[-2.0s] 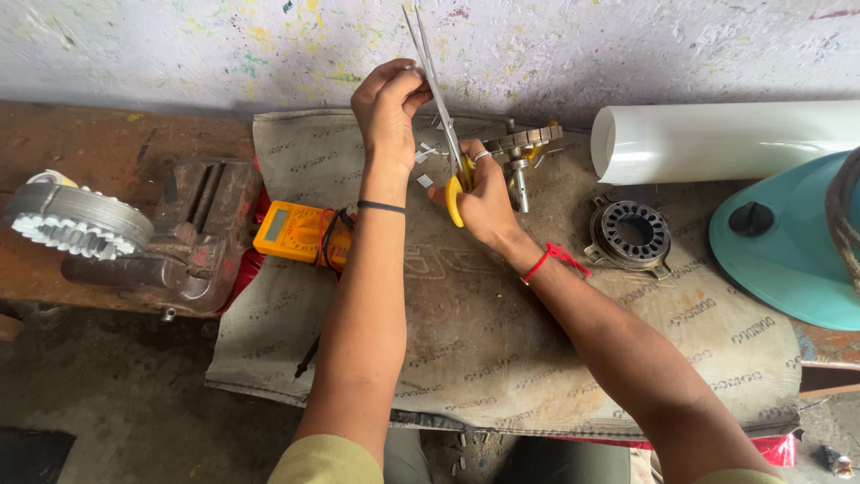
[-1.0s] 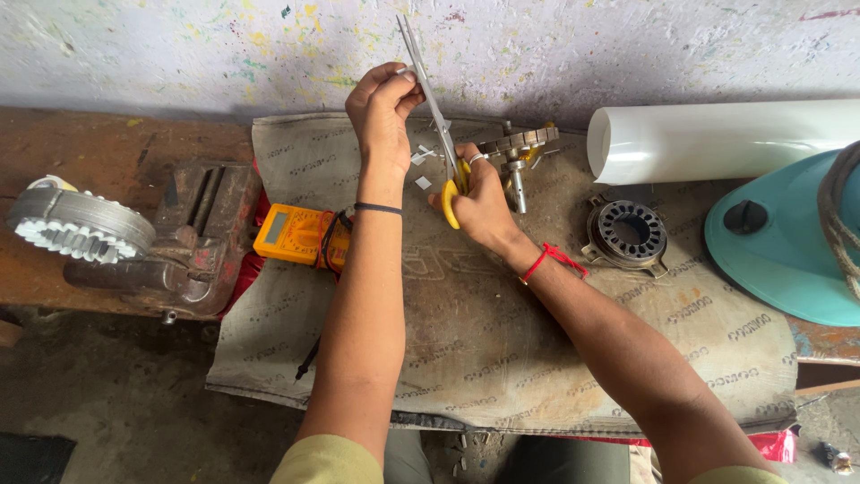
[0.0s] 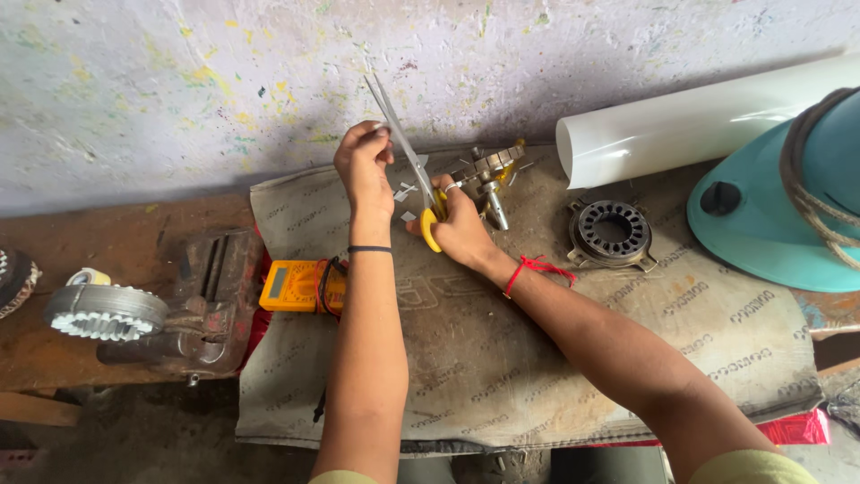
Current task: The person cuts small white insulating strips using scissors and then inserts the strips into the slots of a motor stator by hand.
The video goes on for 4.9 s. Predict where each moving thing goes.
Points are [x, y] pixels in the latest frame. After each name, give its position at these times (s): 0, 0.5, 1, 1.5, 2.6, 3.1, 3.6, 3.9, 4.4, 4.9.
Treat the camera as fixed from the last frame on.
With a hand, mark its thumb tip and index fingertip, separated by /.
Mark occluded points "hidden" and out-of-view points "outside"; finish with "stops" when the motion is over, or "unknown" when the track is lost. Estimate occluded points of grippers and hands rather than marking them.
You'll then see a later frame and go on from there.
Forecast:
yellow-handled scissors: [418, 175] [419, 173] [423, 173] [423, 173] [420, 174] [411, 214] [410, 234] stops
small white insulating strip: [382, 126] [371, 122] [382, 123] [385, 122] [378, 119] [395, 120] [437, 133] [439, 135] [468, 143] [532, 110]
left hand: [382, 133]/[379, 125] [374, 127]/[372, 121] [385, 132]/[381, 123] [386, 130]/[383, 122] [370, 125]/[371, 121] [389, 125]/[388, 119] [431, 133]/[431, 131] [432, 135]/[432, 132] [460, 142]/[460, 141] [496, 178]/[500, 140]
right hand: [409, 224]/[425, 195] [411, 225]/[427, 192] [414, 223]/[429, 193] [414, 224]/[425, 193] [417, 225]/[433, 190] [429, 241]/[427, 216] [450, 266]/[428, 231] [438, 215]/[437, 200] [464, 159]/[472, 128] [533, 118]/[542, 106]

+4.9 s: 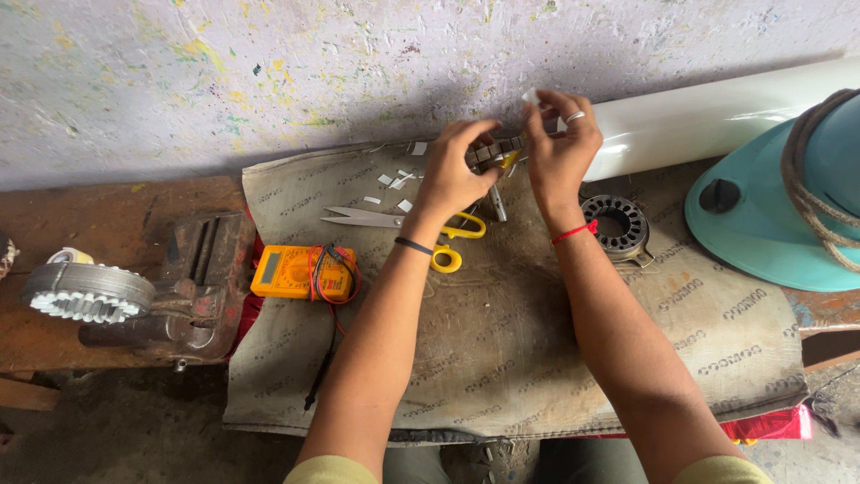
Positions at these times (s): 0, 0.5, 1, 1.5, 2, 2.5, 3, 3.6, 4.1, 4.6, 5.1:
round slotted motor stator with shaft: [486, 155] [449, 137] [457, 137] [459, 137] [458, 139] [450, 142] stops
small white insulating strip: [529, 97] [497, 122] [470, 130] [469, 130] [470, 132] [455, 130] [455, 132] [454, 132] [444, 121] stops
left hand: [493, 167]/[496, 128] [441, 132]/[434, 113] [456, 135]/[449, 118] [461, 137]/[455, 120] [462, 138]/[459, 119] [443, 135]/[441, 113] [454, 137]/[446, 116] [450, 141]/[445, 112] [438, 128]/[429, 104] [446, 132]/[432, 106] [448, 132]/[434, 108]
right hand: [531, 104]/[539, 92] [494, 123]/[500, 118] [474, 139]/[477, 128] [473, 136]/[478, 128] [470, 138]/[480, 123] [462, 141]/[474, 107] [459, 142]/[470, 111] [460, 144]/[469, 112] [471, 140]/[469, 103] [467, 147]/[468, 105] [467, 149]/[469, 105]

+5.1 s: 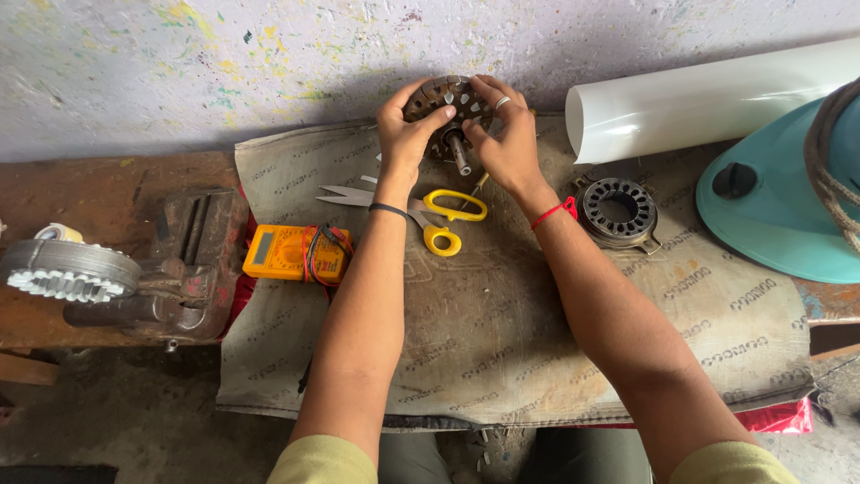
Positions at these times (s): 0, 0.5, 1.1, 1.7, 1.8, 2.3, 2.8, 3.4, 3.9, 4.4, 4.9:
round slotted motor stator with shaft: [447, 117] [446, 117] [446, 116] [440, 112] [439, 112] [440, 111] [471, 114] [492, 136] stops
small white insulating strip: [449, 98] [448, 98] [448, 95] [436, 86] [436, 86] [438, 86] hidden hidden hidden hidden hidden
small white insulating strip: hidden hidden hidden hidden hidden hidden hidden [417, 125] [418, 131] [400, 116] [363, 98]
left hand: [451, 110]/[437, 84] [450, 107]/[438, 87] [442, 108]/[430, 85] [422, 101]/[418, 88] [421, 102]/[419, 90] [418, 106]/[421, 89] [463, 116]/[454, 94] [388, 96]/[388, 85] [423, 138]/[426, 125] [397, 116]/[391, 98] [379, 97]/[364, 77]
right hand: [470, 128]/[473, 80] [469, 128]/[473, 80] [477, 126]/[480, 75] [484, 123]/[481, 84] [484, 122]/[482, 84] [488, 123]/[482, 87] [519, 81]/[500, 97] [523, 86]/[522, 84] [521, 84]/[523, 78] [438, 207]/[423, 199] [442, 235]/[424, 197]

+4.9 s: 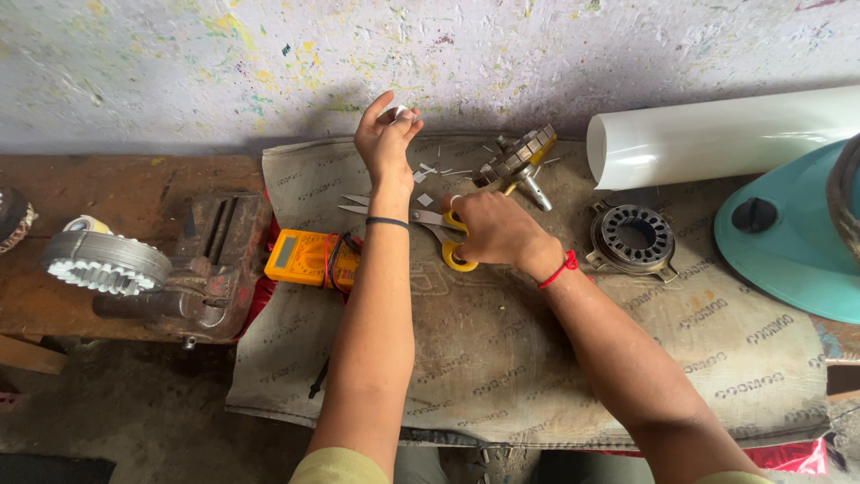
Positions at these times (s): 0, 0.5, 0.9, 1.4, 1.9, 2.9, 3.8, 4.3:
yellow-handled scissors: [423, 218] [419, 197] [432, 154] [438, 152] [445, 146] stops
small white insulating strip: [394, 113] [385, 88] [381, 89] [402, 94] [410, 95] [407, 95] [405, 97] [398, 93]
left hand: [408, 112]/[395, 92] [387, 92]/[381, 76] [384, 87]/[373, 70] [404, 99]/[398, 83] [414, 101]/[413, 87] [414, 98]/[410, 87] [405, 100]/[395, 86] [399, 96]/[394, 93]
right hand: [463, 251]/[448, 212] [451, 214]/[444, 183] [432, 187]/[442, 190] [423, 204]/[443, 172] stops

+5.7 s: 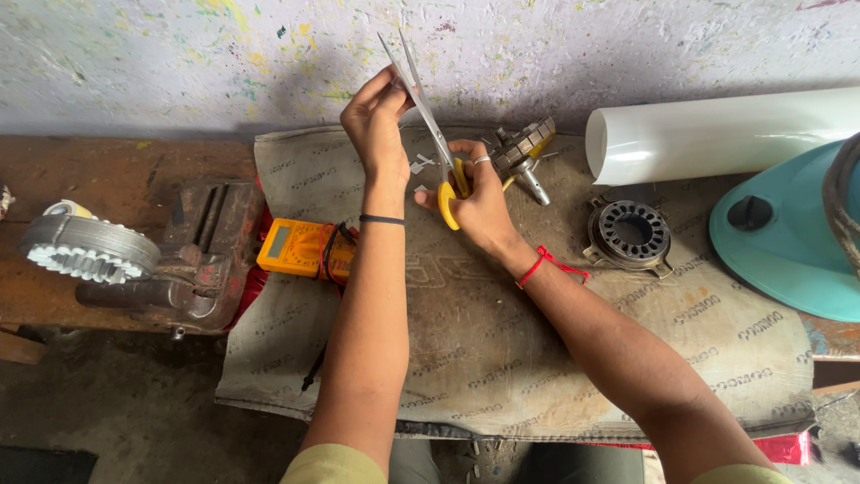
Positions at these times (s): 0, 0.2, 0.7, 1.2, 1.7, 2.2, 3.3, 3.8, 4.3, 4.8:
yellow-handled scissors: [439, 140] [443, 139] [444, 139] [441, 137] [445, 139] [431, 196] stops
round slotted motor stator with shaft: [520, 149] [520, 149] [520, 149] [520, 149] [520, 149] [520, 149] [520, 149] [520, 149] [518, 138] [491, 118]
small white insulating strip: [398, 75] [405, 80] [408, 83] [406, 80] [405, 82] [416, 87] [500, 128] [512, 119] [577, 87] [508, 115]
left hand: [399, 87]/[395, 63] [404, 90]/[401, 68] [409, 89]/[408, 74] [408, 84]/[404, 72] [400, 86]/[396, 77] [410, 89]/[409, 80] [491, 125]/[494, 124] [500, 121]/[505, 116] [512, 126]/[513, 109] [475, 110]/[474, 93]
right hand: [439, 191]/[449, 150] [442, 188]/[451, 149] [423, 193]/[449, 154] [427, 188]/[448, 156] [427, 191]/[455, 153] [458, 229]/[445, 197] [499, 141]/[503, 115] [519, 119]/[519, 114] [580, 92]/[581, 86] [508, 126]/[512, 113]

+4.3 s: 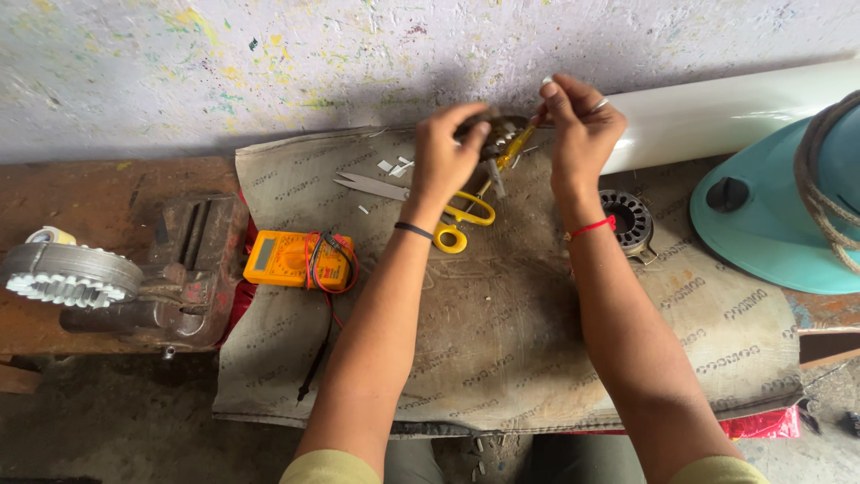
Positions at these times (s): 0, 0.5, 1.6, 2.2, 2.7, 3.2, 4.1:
round slotted motor stator with shaft: [490, 137] [463, 119] [472, 118] [471, 117] [471, 115] [462, 119] [463, 122]
small white insulating strip: [547, 82] [481, 114] [473, 115] [474, 114] [475, 114] [463, 112] [463, 113]
left hand: [486, 125]/[486, 107] [449, 111]/[446, 94] [467, 114]/[463, 97] [465, 114]/[461, 99] [462, 111]/[459, 97] [450, 108]/[453, 94] [462, 122]/[456, 97]
right hand: [550, 86]/[551, 80] [482, 125]/[485, 112] [477, 121]/[483, 110] [478, 121]/[481, 109] [471, 123]/[485, 107] [470, 124]/[481, 84] [470, 123]/[481, 89]

